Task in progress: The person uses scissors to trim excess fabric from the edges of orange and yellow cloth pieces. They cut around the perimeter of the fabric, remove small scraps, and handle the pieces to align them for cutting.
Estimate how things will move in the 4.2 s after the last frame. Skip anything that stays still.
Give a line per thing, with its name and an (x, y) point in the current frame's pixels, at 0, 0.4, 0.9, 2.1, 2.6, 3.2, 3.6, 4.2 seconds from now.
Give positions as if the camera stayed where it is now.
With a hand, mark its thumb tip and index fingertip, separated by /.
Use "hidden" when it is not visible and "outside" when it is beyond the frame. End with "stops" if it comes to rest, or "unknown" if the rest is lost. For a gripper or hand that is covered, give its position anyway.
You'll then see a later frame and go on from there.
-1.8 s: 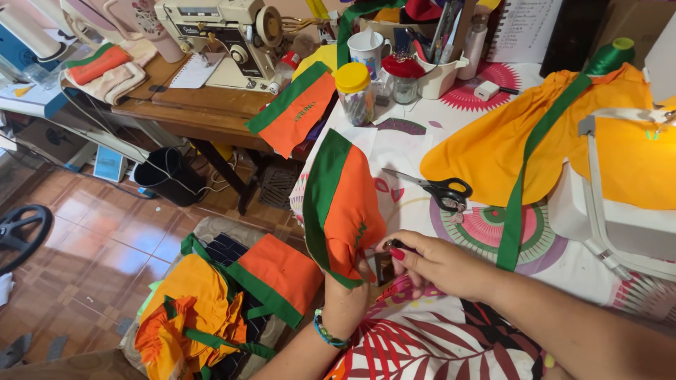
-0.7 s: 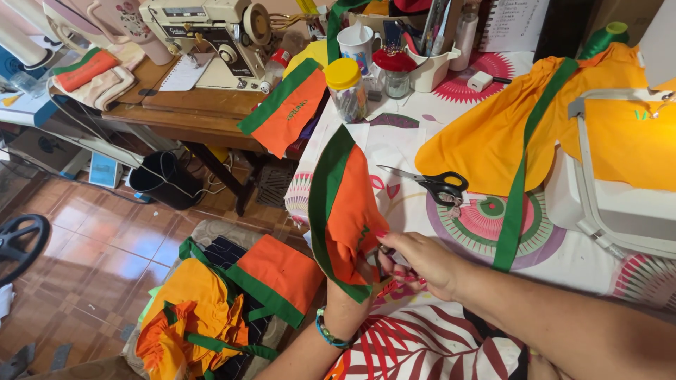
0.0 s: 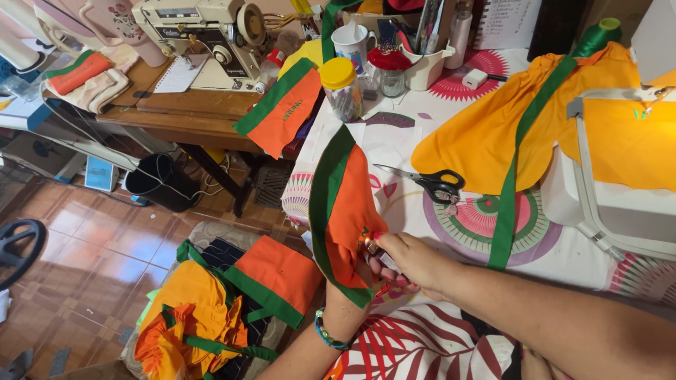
orange and green cloth embroidered IAN: (344, 214) (345, 216) (344, 214) (348, 216) (362, 225) (388, 238) (378, 245) (377, 204)
small purple lighter: (382, 255) (388, 252) (395, 247) (391, 244) (413, 230) (446, 209) (464, 198) (464, 198)
left hand: (364, 258)/(367, 266) (364, 261)/(367, 269) (361, 263)/(363, 268) (366, 266)/(360, 277) (366, 272)/(373, 245) (357, 282)/(363, 274) (323, 255)/(334, 243) (284, 163)/(276, 160)
right hand: (372, 235)/(373, 268) (379, 232)/(377, 262) (388, 222)/(385, 257) (390, 223)/(384, 255) (406, 242)/(386, 229) (472, 180)/(427, 188) (444, 229)/(441, 212) (433, 210)/(434, 172)

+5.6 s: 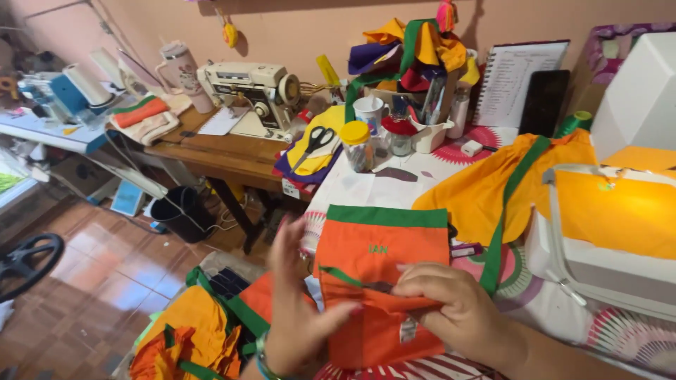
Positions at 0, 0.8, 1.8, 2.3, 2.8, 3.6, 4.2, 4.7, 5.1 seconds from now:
orange and green cloth embroidered BRUNO: (380, 315) (373, 270) (391, 272) (402, 321) (403, 323) stops
black-handled scissors: (452, 231) hidden (475, 227) (454, 321) (448, 324) (448, 327) stops
left hand: (354, 305)/(317, 254) (350, 231)/(350, 236) (360, 251)/(357, 264) (395, 296)/(405, 306) (393, 299)/(405, 308) (391, 298)/(408, 305) (389, 295)/(395, 312) (390, 296)/(407, 306) (392, 296)/(408, 306)
right hand: (408, 306)/(395, 293) (449, 235)/(441, 230) (491, 256)/(481, 221) (475, 353)/(458, 310) (463, 355)/(450, 314) (469, 359)/(452, 318) (476, 358)/(456, 320) (476, 357)/(454, 322) (470, 357)/(451, 323)

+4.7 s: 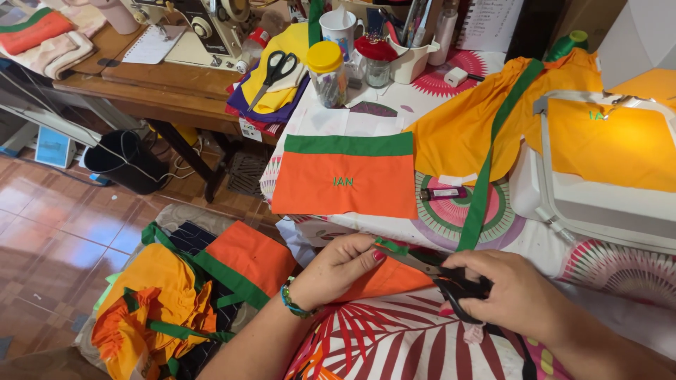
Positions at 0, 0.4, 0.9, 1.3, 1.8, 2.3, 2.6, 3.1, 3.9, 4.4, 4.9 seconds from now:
orange and green cloth embroidered BRUNO: (387, 273) (388, 274) (390, 274) (391, 278) (394, 281) (394, 283) (401, 278) (379, 248) (421, 256) (405, 260) (414, 254)
black-handled scissors: (440, 275) (439, 275) (438, 274) (435, 274) (431, 274) (429, 273) (424, 259) (454, 220) (453, 233) (456, 216) (461, 208)
left hand: (383, 252)/(401, 260) (384, 252)/(401, 260) (384, 254)/(389, 267) (386, 256)/(376, 277) (388, 259)/(401, 274) (384, 256)/(396, 270) (396, 258)/(408, 257) (343, 251)/(334, 251) (400, 267)/(394, 240) (376, 238)/(389, 219) (396, 227)/(386, 242)
right hand: (466, 300)/(444, 268) (459, 301)/(441, 269) (455, 300)/(438, 267) (455, 300)/(437, 268) (448, 300)/(433, 270) (451, 296)/(434, 270) (423, 286)/(421, 245) (460, 253)/(459, 208) (437, 244)/(451, 211) (438, 244)/(454, 213) (459, 237)/(472, 207)

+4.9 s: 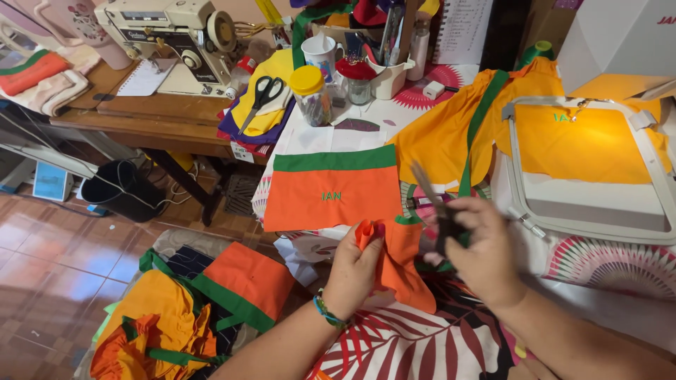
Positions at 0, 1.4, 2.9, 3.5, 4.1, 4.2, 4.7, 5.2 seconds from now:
orange and green cloth embroidered BRUNO: (398, 261) (373, 250) (408, 255) stops
black-handled scissors: (440, 213) (418, 219) (475, 280) stops
left hand: (380, 235)/(371, 250) (375, 224)/(374, 224) (426, 240)/(426, 237) (425, 246)/(418, 244) stops
right hand: (441, 241)/(449, 211) (425, 244)/(422, 208) (484, 305)/(475, 283) (479, 307)/(472, 287) (482, 310)/(474, 284) (479, 305)/(474, 286) stops

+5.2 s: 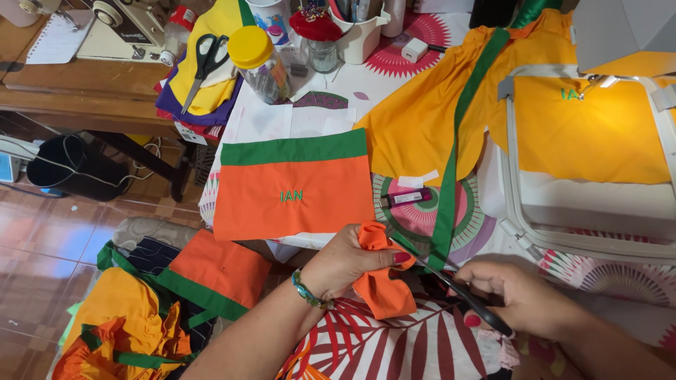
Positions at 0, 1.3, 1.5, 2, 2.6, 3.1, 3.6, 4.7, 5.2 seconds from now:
orange and green cloth embroidered BRUNO: (384, 271) (389, 270) (392, 272) (392, 269) (391, 267) (390, 266) (403, 298) hidden hidden
black-handled scissors: (456, 286) (451, 282) (446, 281) (442, 275) (437, 272) (436, 269) (436, 268) hidden hidden
left hand: (402, 256)/(394, 255) (399, 245)/(371, 253) (404, 248)/(376, 255) (404, 241)/(372, 251) (403, 237)/(393, 247) (403, 237)/(391, 248) (401, 277)/(400, 273) (322, 116)/(328, 106) outside
right hand: (460, 316)/(458, 298) (456, 314)/(442, 286) (450, 309)/(437, 283) (445, 302)/(437, 283) (441, 298)/(434, 284) (440, 298)/(434, 284) (439, 315)/(424, 271) unknown

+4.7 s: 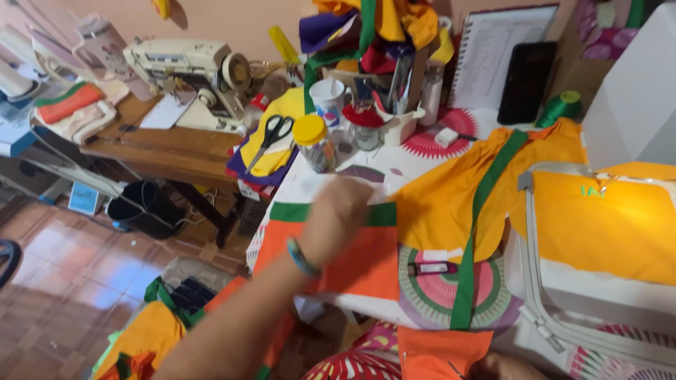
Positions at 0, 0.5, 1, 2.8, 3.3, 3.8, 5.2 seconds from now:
orange and green cloth embroidered BRUNO: hidden hidden (440, 364) (349, 281) (361, 301) outside (317, 266)
left hand: (356, 196)/(362, 188) (323, 79)/(330, 79) (325, 65)/(324, 65) (337, 249)/(323, 231) (350, 294)/(353, 282) outside (280, 239)/(267, 232)

